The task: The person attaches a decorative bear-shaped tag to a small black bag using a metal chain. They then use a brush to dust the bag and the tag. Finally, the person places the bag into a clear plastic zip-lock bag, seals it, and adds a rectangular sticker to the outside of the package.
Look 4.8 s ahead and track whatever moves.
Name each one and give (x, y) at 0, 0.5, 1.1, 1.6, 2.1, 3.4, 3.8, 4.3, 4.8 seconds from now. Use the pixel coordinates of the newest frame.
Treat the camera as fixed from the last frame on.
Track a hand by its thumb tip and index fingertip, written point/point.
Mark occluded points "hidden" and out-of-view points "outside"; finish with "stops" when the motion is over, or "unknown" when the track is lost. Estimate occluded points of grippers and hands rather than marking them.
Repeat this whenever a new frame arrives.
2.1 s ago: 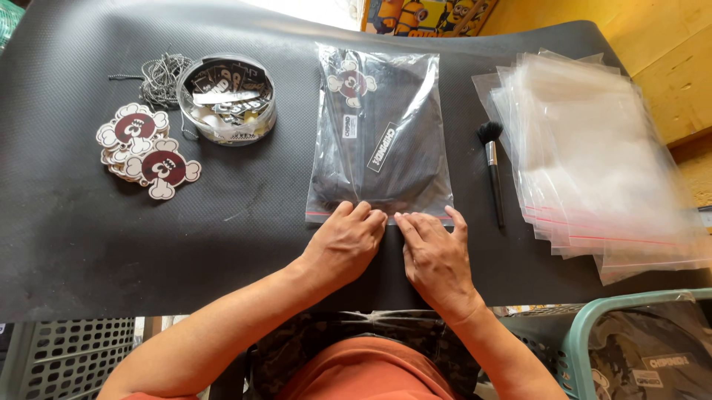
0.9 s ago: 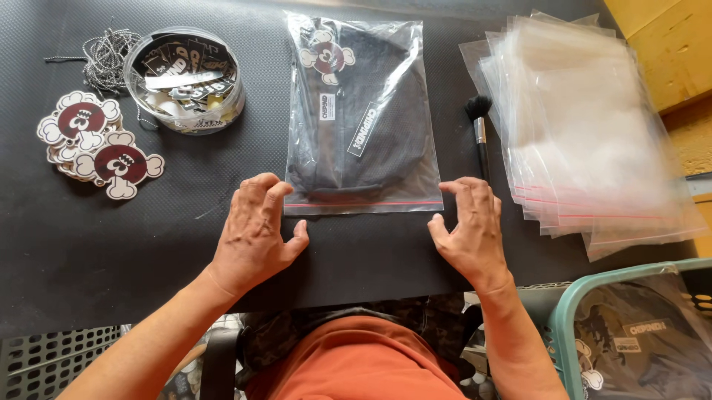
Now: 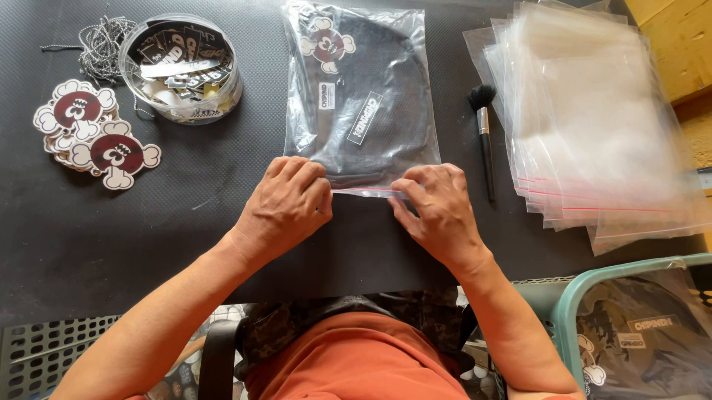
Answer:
left hand: (328, 188)/(320, 195) (356, 189)/(350, 188) (352, 187)/(344, 199) (350, 187)/(343, 200) (351, 188)/(343, 200) (319, 196)/(325, 192) (308, 198)/(308, 200) (301, 196)/(296, 203) (289, 201)/(284, 208)
right hand: (391, 198)/(395, 188) (395, 186)/(397, 187) (388, 191)/(391, 191) (379, 188)/(382, 193) (363, 190)/(366, 192) (372, 192)/(358, 182) (381, 195)/(379, 194) (399, 192)/(403, 193) (427, 199)/(431, 198)

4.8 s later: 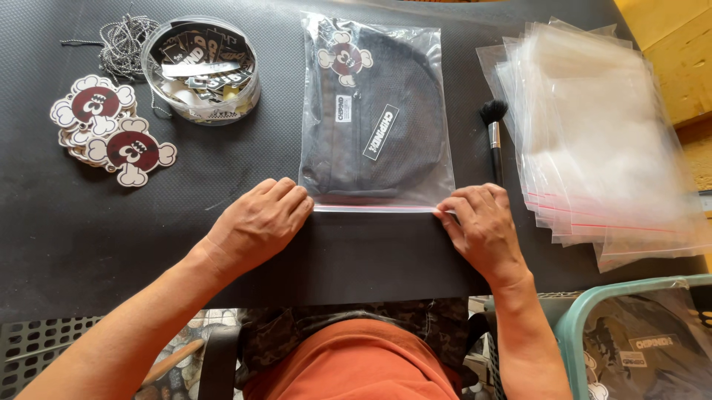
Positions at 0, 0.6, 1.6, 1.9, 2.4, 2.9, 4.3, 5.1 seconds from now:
clear zip-lock bag containing a black tagged item: (375, 116) (373, 125) (375, 124) (373, 126) (375, 125) (379, 113) (395, 98) (375, 135)
black makeup brush: (496, 153) (498, 139) (477, 45) (442, 81) (387, 101) (505, 60) (531, 48) (402, 62)
left hand: (305, 204)/(299, 211) (310, 171)/(294, 149) (310, 108)/(294, 93) (322, 92)/(307, 79) (307, 77)/(304, 67) (357, 105)/(353, 97) outside (318, 210)/(301, 183)
right hand: (438, 209)/(443, 207) (515, 167)/(512, 155) (469, 53)/(473, 45) (483, 71)/(467, 73) (427, 81)/(417, 88) (530, 67)/(520, 76) (571, 67)/(573, 37) (431, 54)/(413, 59)

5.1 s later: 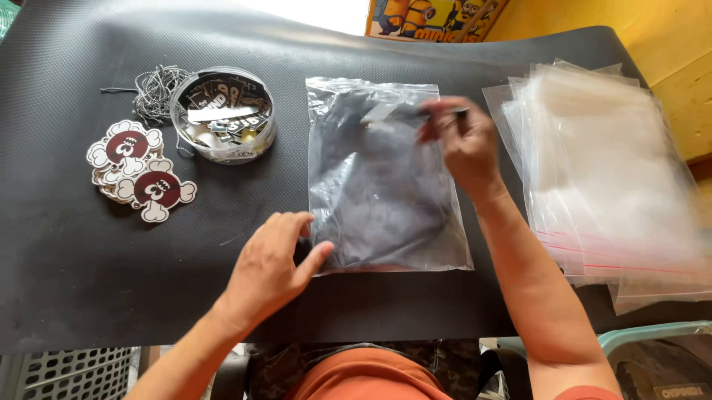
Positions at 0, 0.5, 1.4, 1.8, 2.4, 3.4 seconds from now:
black makeup brush: (409, 112) (392, 188) (413, 229) (413, 111) (474, 204) (486, 119)
left hand: (328, 247)/(313, 220) (325, 257)/(317, 234) (321, 257)/(317, 234) (322, 257)/(316, 235) (322, 257)/(319, 235) (313, 254)/(318, 235)
right hand: (437, 103)/(420, 107) (423, 142)/(405, 162) (448, 203)/(431, 208) (436, 120)/(431, 110) (507, 161)/(491, 181) (488, 151)/(479, 136)

